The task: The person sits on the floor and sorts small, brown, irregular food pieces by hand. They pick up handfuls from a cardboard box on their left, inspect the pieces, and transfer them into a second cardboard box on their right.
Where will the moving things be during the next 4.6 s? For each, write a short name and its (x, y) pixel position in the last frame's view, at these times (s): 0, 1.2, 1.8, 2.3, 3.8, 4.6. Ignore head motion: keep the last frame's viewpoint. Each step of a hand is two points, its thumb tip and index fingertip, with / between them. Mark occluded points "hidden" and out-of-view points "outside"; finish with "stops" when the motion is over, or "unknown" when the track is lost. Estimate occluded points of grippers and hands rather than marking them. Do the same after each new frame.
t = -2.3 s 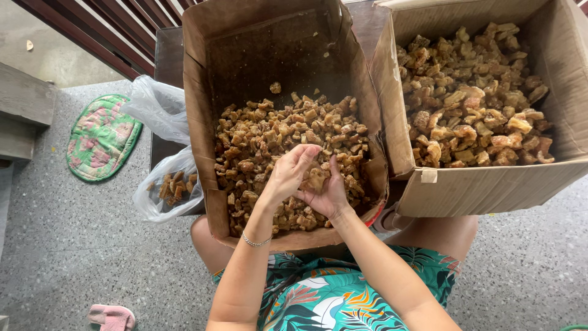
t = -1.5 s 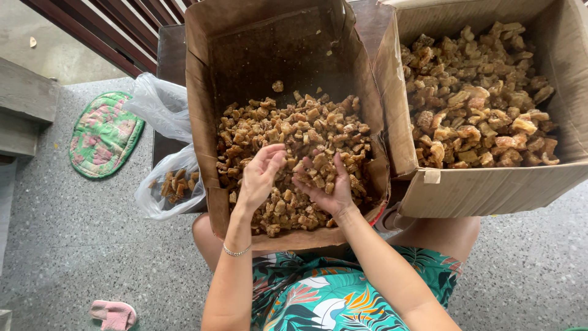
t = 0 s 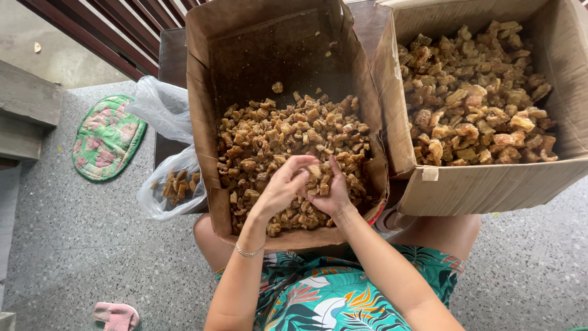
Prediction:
left hand: (308, 174)/(316, 161) (288, 197)/(292, 189) (281, 181)/(289, 173) (287, 176)/(293, 160) (279, 134)/(261, 122) (310, 168)/(314, 152)
right hand: (333, 157)/(308, 156) (340, 154)/(325, 149) (338, 156)/(319, 151) (335, 156)/(318, 154) (320, 161)/(319, 155) (331, 153)/(308, 155)

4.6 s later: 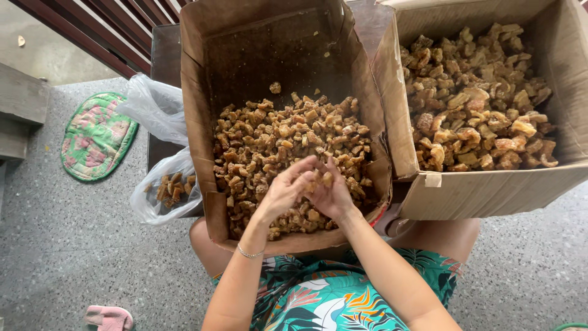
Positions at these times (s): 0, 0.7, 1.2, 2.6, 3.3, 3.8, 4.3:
handful of brown food pieces: (321, 177) (315, 180) (314, 184) (319, 184) (326, 178) (324, 179) (338, 172)
left hand: (310, 173)/(314, 157) (280, 173)/(280, 156) (273, 166)/(286, 160) (280, 172)/(279, 158) (279, 168)/(280, 153) (296, 169)/(297, 162) (298, 190)/(288, 170)
right hand: (331, 157)/(308, 159) (321, 170)/(309, 159) (319, 170)/(306, 166) (327, 163)/(311, 164) (341, 156)/(323, 157) (344, 156)/(322, 154) (358, 156)/(344, 148)

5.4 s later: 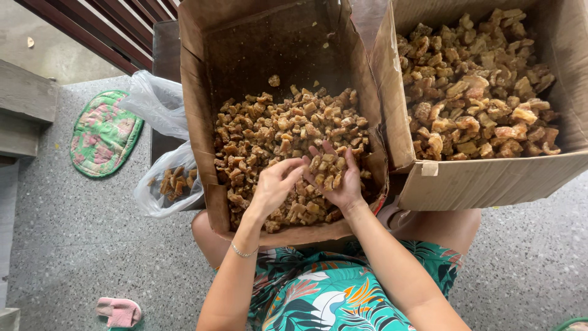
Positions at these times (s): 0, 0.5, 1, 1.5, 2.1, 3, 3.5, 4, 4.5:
handful of brown food pieces: (328, 171) (327, 172) (328, 172) (385, 137) hidden hidden hidden hidden hidden
left hand: (298, 170)/(300, 161) (312, 172)/(319, 151) (301, 156)/(306, 146) (259, 163)/(238, 143) (255, 170)/(246, 154) (297, 160)/(297, 151) (309, 175)/(307, 170) (301, 174)/(309, 182) (312, 177)/(318, 181)
right hand: (349, 147)/(325, 142) (345, 149)/(320, 146) (344, 148)/(320, 147) (406, 105)/(383, 111) (520, 37)/(532, 28) (321, 154)/(303, 155) (338, 147)/(308, 150) (311, 167)/(307, 164) (327, 156)/(320, 166)

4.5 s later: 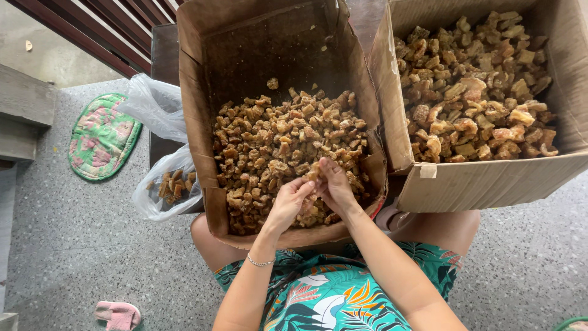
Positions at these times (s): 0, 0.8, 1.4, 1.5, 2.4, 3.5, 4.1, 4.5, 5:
handful of brown food pieces: (315, 175) (321, 168) (323, 176) (323, 176) (330, 171) (316, 183) (316, 184) (317, 179) (322, 176)
left hand: (312, 181)/(318, 185) (280, 164)/(286, 153) (311, 166)/(317, 155) (314, 168)/(317, 156) (277, 173)/(275, 161) (299, 175)/(297, 162) (301, 175)/(300, 169) (294, 171)/(299, 162) (275, 172)/(275, 160)
right hand: (326, 160)/(319, 170) (343, 150)/(316, 150) (338, 152)/(312, 162) (337, 152)/(314, 161) (348, 151)/(327, 149) (315, 169)/(312, 170) (308, 173)/(303, 170) (327, 160)/(312, 161) (325, 163)/(321, 153)

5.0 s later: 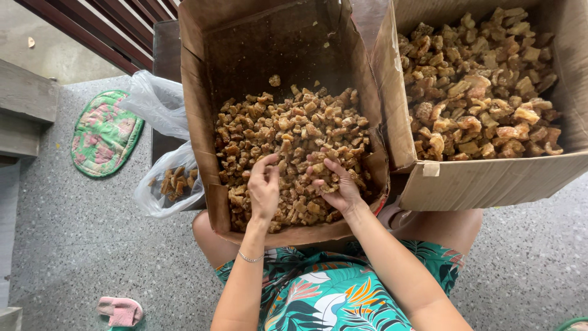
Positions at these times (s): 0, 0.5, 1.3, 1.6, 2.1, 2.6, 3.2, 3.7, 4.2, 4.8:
handful of brown food pieces: (323, 173) (530, 91) hidden hidden hidden hidden hidden hidden hidden hidden
handful of brown food pieces: hidden hidden (289, 139) (299, 161) (311, 167) (300, 170) (304, 172) (307, 174) (313, 171) (341, 155)
left hand: (277, 168)/(276, 156) (270, 163)/(267, 153) (304, 147)/(293, 132) (305, 174)/(295, 141) (284, 167)/(283, 151) (282, 161)/(294, 156) (283, 162)/(293, 154) (290, 169)/(295, 166) (292, 160)/(303, 148) (266, 165)/(265, 157)
right hand: (327, 160)/(323, 149) (535, 72)/(543, 66) (339, 139)/(339, 133) (316, 147)/(305, 146) (330, 148)/(307, 150) (304, 169)/(297, 156) (313, 161)/(305, 162) (316, 159)/(303, 161) (332, 152)/(305, 157) (352, 132)/(340, 145)

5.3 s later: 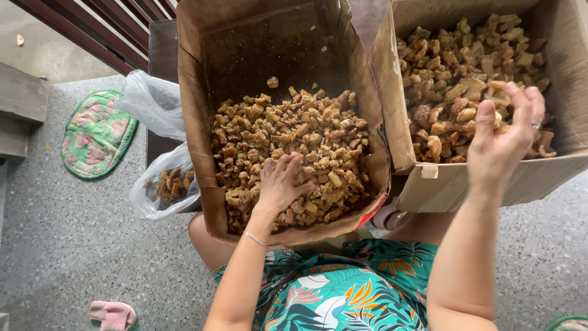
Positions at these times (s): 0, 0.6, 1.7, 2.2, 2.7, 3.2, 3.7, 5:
handful of brown food pieces: hidden (290, 172) (300, 172) (301, 173) (311, 184) (305, 178) (318, 180) (326, 174)
left hand: (314, 190)/(299, 156) (293, 181)/(293, 161) (295, 172)/(295, 163) (282, 163)/(287, 162) (292, 167)/(299, 153) (290, 166)/(292, 161) (303, 174)/(305, 162) (281, 179)/(279, 160)
right hand: (481, 101)/(500, 90) (320, 153)/(305, 151) (309, 167)/(303, 165) (314, 162)/(303, 163) (321, 157)/(301, 164) (307, 170)/(298, 167) (323, 154)/(306, 161) (337, 152)/(324, 156)

